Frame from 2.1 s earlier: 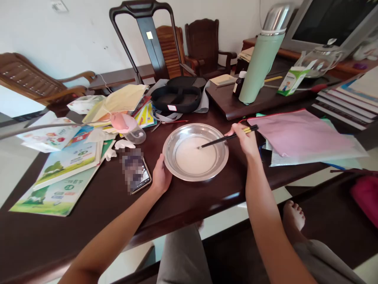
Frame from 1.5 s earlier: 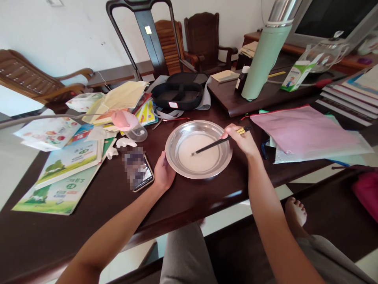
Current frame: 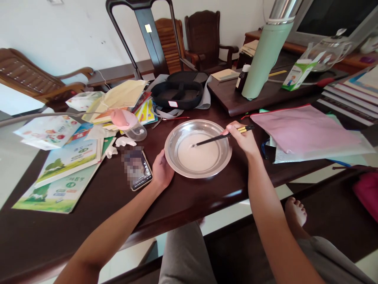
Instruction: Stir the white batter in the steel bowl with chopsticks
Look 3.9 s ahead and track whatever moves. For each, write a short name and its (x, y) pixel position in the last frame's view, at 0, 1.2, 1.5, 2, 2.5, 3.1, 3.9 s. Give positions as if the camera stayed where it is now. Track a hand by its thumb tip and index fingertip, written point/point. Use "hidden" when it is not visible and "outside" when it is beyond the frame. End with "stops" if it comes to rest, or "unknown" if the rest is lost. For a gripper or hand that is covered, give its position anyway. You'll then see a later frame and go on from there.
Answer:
black chopsticks with gold bands: (223, 136) (233, 134) (225, 135) (235, 136) (222, 139) (234, 137) (227, 140)
right hand: (229, 126)/(227, 136) (237, 120)/(232, 132) (231, 123)/(228, 134) (238, 119)/(234, 133) (228, 125)/(226, 136) (238, 118)/(234, 133) (230, 124)/(228, 136)

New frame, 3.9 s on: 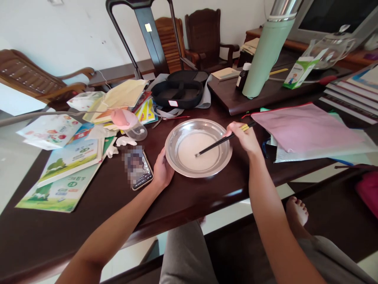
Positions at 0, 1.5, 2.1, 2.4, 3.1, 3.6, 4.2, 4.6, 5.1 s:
black chopsticks with gold bands: (227, 139) (222, 136) (232, 137) (235, 135) (235, 133) (226, 139) (236, 135) (234, 137) (223, 137)
right hand: (230, 123)/(229, 135) (228, 125)/(227, 134) (236, 120)/(232, 133) (239, 117)/(234, 132) (238, 117)/(233, 131) (231, 123)/(228, 135) (239, 117)/(234, 133) (237, 118)/(233, 133) (228, 125)/(226, 135)

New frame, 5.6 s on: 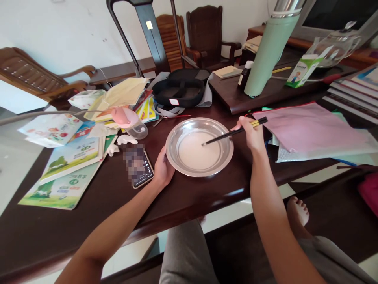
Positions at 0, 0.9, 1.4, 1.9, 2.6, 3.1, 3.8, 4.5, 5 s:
black chopsticks with gold bands: (235, 133) (224, 138) (232, 132) (233, 137) (230, 138) (225, 134) (226, 133) (226, 134) (235, 136)
right hand: (238, 118)/(233, 131) (229, 125)/(227, 136) (235, 119)/(232, 131) (236, 119)/(233, 133) (237, 119)/(233, 133) (229, 123)/(227, 133) (231, 121)/(229, 133) (231, 122)/(229, 133) (237, 117)/(234, 132)

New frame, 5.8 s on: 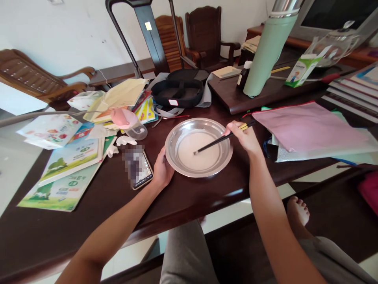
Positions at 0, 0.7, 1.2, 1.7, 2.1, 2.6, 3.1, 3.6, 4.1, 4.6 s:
black chopsticks with gold bands: (225, 138) (227, 138) (231, 132) (232, 137) (226, 138) (232, 132) (229, 138) (228, 133) (233, 136) (226, 134)

